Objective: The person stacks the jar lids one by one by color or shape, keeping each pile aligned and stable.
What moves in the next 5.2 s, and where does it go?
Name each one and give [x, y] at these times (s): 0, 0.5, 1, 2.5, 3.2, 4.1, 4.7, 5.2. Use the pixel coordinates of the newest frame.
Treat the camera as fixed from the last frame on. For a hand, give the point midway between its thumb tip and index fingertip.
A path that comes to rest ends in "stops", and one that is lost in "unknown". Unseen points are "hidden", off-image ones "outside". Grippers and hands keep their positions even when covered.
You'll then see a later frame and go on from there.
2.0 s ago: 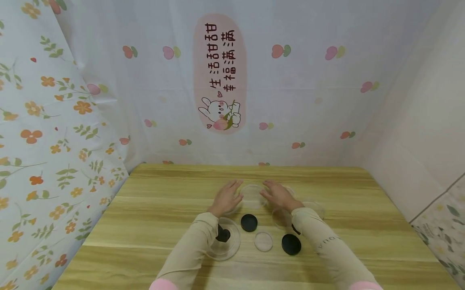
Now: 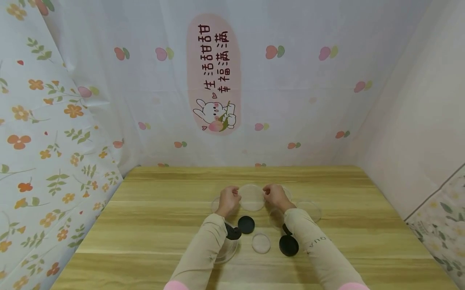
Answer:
large clear plastic lid: [251, 197] [250, 196] [248, 192] [233, 210] [219, 226] [217, 238] stops
left hand: [243, 192] [241, 192] [239, 188] [222, 204] [210, 216] [210, 226] stops
right hand: [266, 194] [265, 190] [263, 187] [249, 203] [234, 214] [232, 225] stops

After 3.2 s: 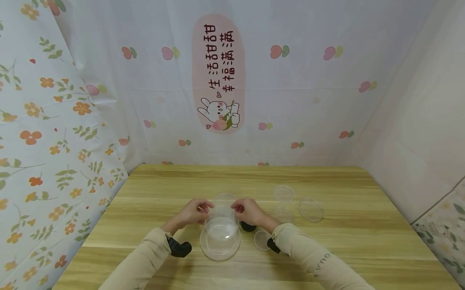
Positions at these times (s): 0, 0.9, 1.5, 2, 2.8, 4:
large clear plastic lid: [222, 224] [220, 235] stops
left hand: [213, 213] [213, 224] [211, 227] [213, 226] [213, 224] [230, 207]
right hand: [237, 212] [234, 223] [234, 226] [234, 224] [235, 221] [272, 206]

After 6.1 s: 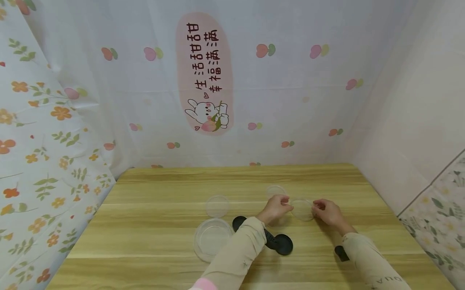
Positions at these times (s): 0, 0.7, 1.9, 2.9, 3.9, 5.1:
medium clear plastic lid: [304, 209] [304, 210] [303, 207] [281, 199] [244, 202] [218, 223]
left hand: [295, 203] [297, 207] [295, 203] [272, 193] [235, 197] [210, 215]
right hand: [317, 207] [317, 208] [316, 202] [294, 194] [256, 197] [231, 215]

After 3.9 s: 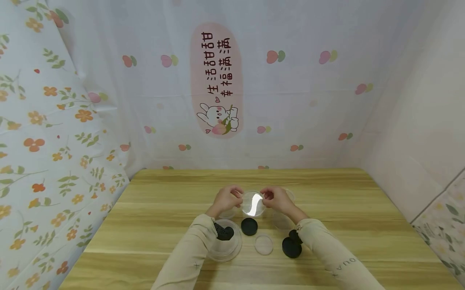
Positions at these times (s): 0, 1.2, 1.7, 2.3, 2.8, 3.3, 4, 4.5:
medium clear plastic lid: [253, 204] [228, 223] [223, 232] [222, 233] stops
left hand: [244, 198] [220, 216] [216, 224] [216, 225] [215, 226] [216, 227] [217, 226] [217, 217]
right hand: [265, 199] [240, 216] [234, 222] [232, 224] [233, 225] [233, 224] [233, 223] [237, 212]

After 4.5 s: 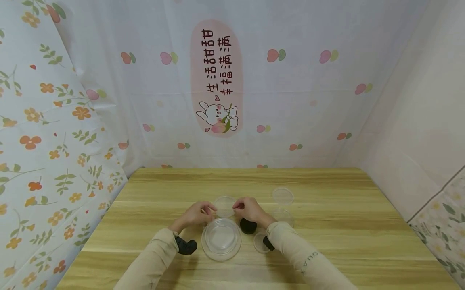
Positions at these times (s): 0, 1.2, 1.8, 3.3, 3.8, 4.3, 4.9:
medium translucent plastic lid: [225, 206] [225, 206] [226, 206] [228, 200] [226, 202] [226, 214] [223, 224]
left hand: [216, 216] [215, 207] [216, 207] [219, 197] [218, 198] [217, 208] [216, 217]
right hand: [236, 211] [239, 205] [239, 205] [241, 196] [241, 199] [240, 208] [235, 214]

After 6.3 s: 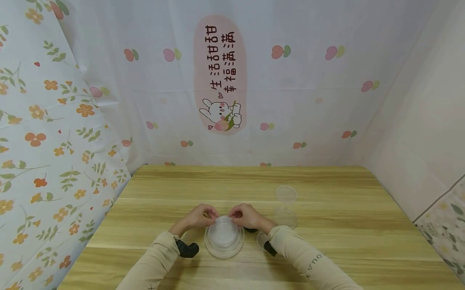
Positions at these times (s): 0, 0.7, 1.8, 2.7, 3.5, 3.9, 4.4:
small clear plastic lid: [286, 194] [286, 194] [286, 194] [286, 194] [286, 195] [283, 195] [269, 195]
left hand: [218, 221] [219, 218] [245, 208] [270, 199] [281, 198] [280, 198] [265, 196]
right hand: [234, 220] [235, 217] [265, 204] [296, 190] [296, 193] [296, 195] [282, 196]

